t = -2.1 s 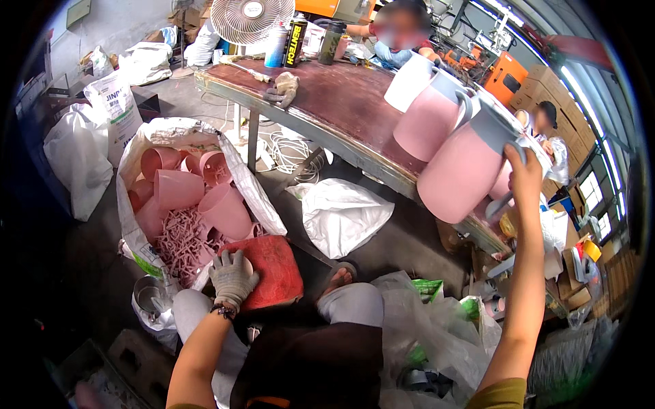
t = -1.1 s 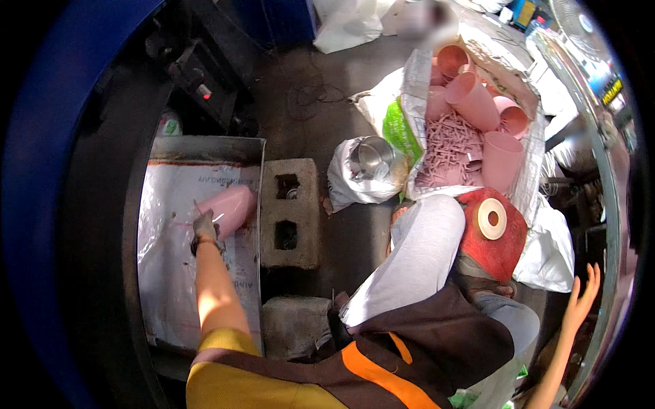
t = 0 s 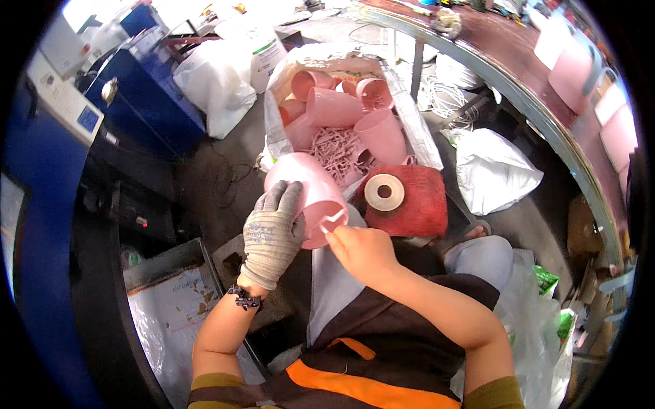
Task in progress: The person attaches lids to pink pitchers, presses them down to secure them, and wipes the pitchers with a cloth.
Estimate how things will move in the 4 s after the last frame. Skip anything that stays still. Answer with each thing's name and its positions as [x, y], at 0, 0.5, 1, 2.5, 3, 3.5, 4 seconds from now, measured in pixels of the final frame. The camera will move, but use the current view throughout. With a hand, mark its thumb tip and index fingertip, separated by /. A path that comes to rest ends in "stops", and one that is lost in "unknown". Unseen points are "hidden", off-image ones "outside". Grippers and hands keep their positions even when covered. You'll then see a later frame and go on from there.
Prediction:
pink pitcher body: [306, 196] [286, 239] [451, 320] [411, 312] [414, 312] [412, 320] [414, 319]
grey lid with handle: hidden hidden [486, 366] [442, 258] [444, 269] [438, 274] [433, 274]
left hand: [297, 218]/[296, 186] [228, 205]/[236, 198] [390, 263]/[399, 256] [412, 244]/[428, 253] [411, 244]/[436, 259] [423, 266]/[436, 265] [426, 272]/[437, 266]
right hand: [329, 238]/[340, 243] [396, 185]/[404, 168] [483, 366]/[490, 367] [473, 257]/[461, 255] [473, 266]/[466, 262] [464, 277]/[463, 267] [457, 276]/[458, 265]

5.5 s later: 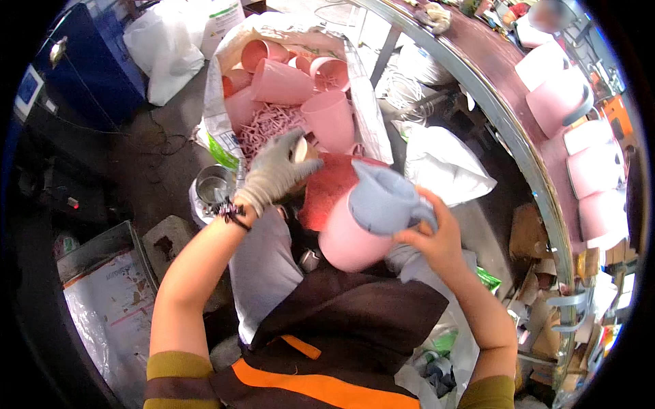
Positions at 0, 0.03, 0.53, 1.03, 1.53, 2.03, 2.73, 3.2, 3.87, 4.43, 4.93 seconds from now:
pink pitcher body: [353, 235] [354, 241] [347, 241] [354, 315] [360, 306] [357, 308] [354, 322] [349, 324] [355, 321] [364, 191] [361, 197]
grey lid with handle: [386, 200] [384, 211] [389, 238] [376, 257] [399, 240] [386, 248] [380, 266] [373, 266] [394, 274] [407, 167] [386, 161]
cream plastic ring disc: [299, 150] [299, 159] [328, 165] [337, 173] [337, 173] [337, 173] [337, 173] [337, 173] [339, 170] [295, 126] hidden
left hand: [316, 168]/[299, 136] [315, 172]/[300, 140] [362, 192]/[362, 172] [343, 256]/[361, 258] [355, 242]/[377, 253] [341, 232]/[378, 250] [364, 282]/[376, 257] [357, 279]/[369, 262] [356, 195]/[349, 168] [312, 142]/[293, 109] [446, 24]/[452, 13]
right hand: [401, 241]/[422, 193] [397, 248]/[415, 201] [393, 274]/[420, 225] [393, 289]/[394, 261] [415, 270]/[417, 240] [403, 275]/[405, 238] [399, 292]/[408, 256] [387, 288]/[394, 263] [401, 312]/[414, 284] [401, 203]/[431, 190] [391, 203]/[414, 181]

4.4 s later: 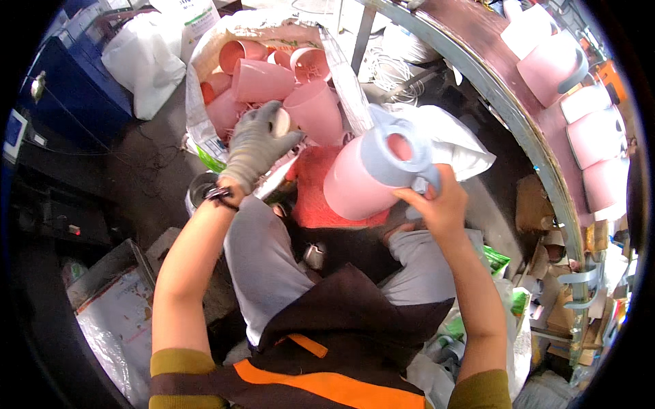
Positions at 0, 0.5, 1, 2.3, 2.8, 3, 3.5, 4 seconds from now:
pink pitcher body: [356, 182] [351, 185] [352, 191] [541, 114] [539, 88] [546, 83] [541, 73] [541, 73]
grey lid with handle: [398, 153] [375, 149] [382, 173] hidden [579, 55] [577, 54] [561, 27] [561, 27]
cream plastic ring disc: [278, 123] hidden hidden [324, 173] [313, 177] [319, 179] [323, 172] [327, 163]
left hand: [297, 137]/[274, 105] outside [420, 156]/[412, 105] [335, 186]/[322, 154] [328, 188]/[313, 157] [333, 191]/[321, 159] [344, 155]/[329, 130] [157, 307]/[138, 304]
right hand: [396, 192]/[428, 175] [385, 192]/[408, 167] [388, 186]/[407, 164] [605, 148]/[613, 145] [576, 64]/[589, 79] [576, 60]/[596, 63] [426, 214]/[428, 191] [426, 206]/[426, 187]

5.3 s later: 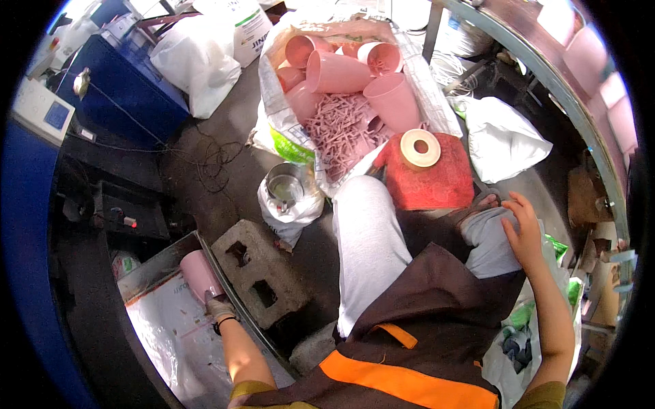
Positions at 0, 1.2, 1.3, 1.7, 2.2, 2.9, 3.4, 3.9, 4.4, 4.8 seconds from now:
pink pitcher body: [201, 274] [348, 276] [328, 294] [278, 253] [443, 296] [482, 289] [461, 297] [449, 294] [479, 286] [462, 290]
grey lid with handle: hidden hidden hidden hidden hidden [515, 328] [492, 229] [482, 210] [530, 175] [524, 207]
pink plastic sprue: hidden [369, 276] [353, 283] [406, 306] hidden hidden hidden hidden hidden hidden
left hand: [206, 290]/[213, 291] [351, 255]/[350, 237] [337, 267]/[323, 258] [240, 228]/[244, 222] [442, 247]/[450, 240] [497, 247]/[497, 243] [491, 234]/[488, 210] [461, 234]/[475, 216] [475, 247]/[483, 221] [469, 252]/[479, 241]
right hand: [507, 222]/[507, 205] [386, 288]/[384, 280] [380, 290]/[380, 283] [421, 303]/[430, 289] [550, 249]/[540, 262] [521, 325]/[529, 315] [511, 270]/[516, 226] [505, 223]/[501, 206] [557, 203]/[547, 173] [548, 223]/[536, 211]

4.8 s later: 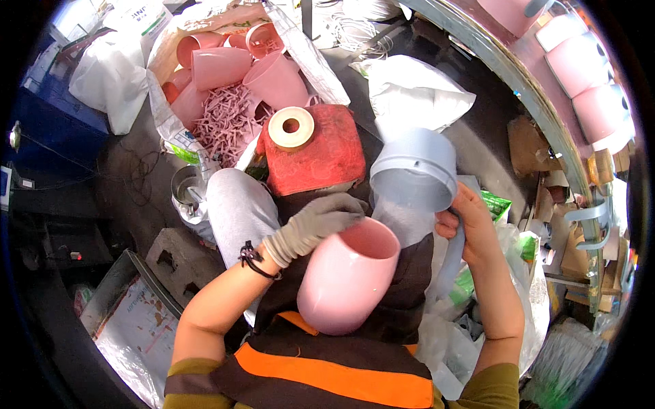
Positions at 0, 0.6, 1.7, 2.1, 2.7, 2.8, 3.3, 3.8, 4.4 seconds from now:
pink pitcher body: [348, 276] [347, 276] [347, 281] [345, 291] [342, 296] [343, 298] [360, 281] [336, 136] [324, 136]
grey lid with handle: [414, 172] [360, 193] [353, 210] [349, 221] [350, 235] [351, 236] [390, 226] [380, 97] [329, 88]
cream plastic ring disc: [291, 127] [291, 127] [291, 127] [291, 127] [291, 127] [291, 127] [291, 127] [273, 119] [235, 28]
left hand: [349, 233]/[361, 219] [305, 179]/[346, 185] [303, 180]/[352, 191] [328, 238]/[347, 213] [333, 261]/[350, 224] [334, 263]/[351, 226] [327, 150]/[317, 134] [286, 132]/[268, 103] [261, 39]/[237, 13]
right hand: [450, 188]/[435, 174] [393, 198]/[386, 186] [382, 209]/[374, 192] [378, 221]/[371, 200] [375, 278]/[373, 213] [375, 283]/[368, 219] [401, 269]/[406, 221] [377, 139]/[401, 86] [347, 132]/[354, 74]

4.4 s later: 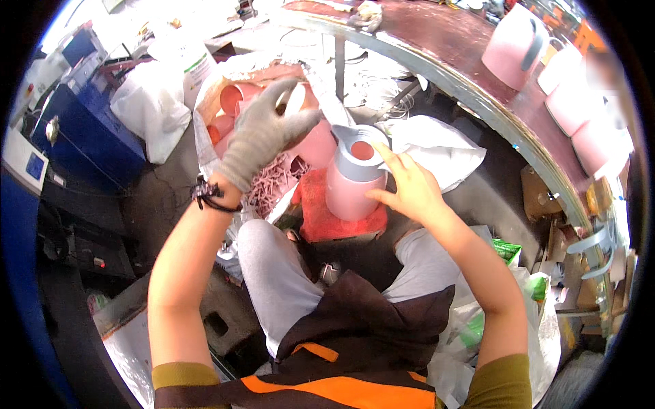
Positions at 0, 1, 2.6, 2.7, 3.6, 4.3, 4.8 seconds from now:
pink pitcher body: [354, 192] [365, 192] [491, 36] stops
grey lid with handle: [361, 152] [404, 152] [508, 5] stops
cream plastic ring disc: [293, 99] [308, 92] [332, 192] stops
amber ribbed glass cup: [601, 194] [601, 194] [600, 201] [600, 202] [536, 161] [436, 247] [432, 247]
left hand: [315, 114]/[293, 86] [335, 101]/[318, 91] [340, 203]/[328, 175] [340, 203]/[328, 175] [342, 205]/[329, 178] [347, 203]/[335, 177] [349, 203]/[335, 177]
right hand: [375, 192]/[382, 143] [438, 193]/[445, 167] [597, 196]/[616, 206] [596, 197]/[615, 207] [526, 189]/[550, 139] [434, 271]/[448, 208] [439, 270]/[451, 228]

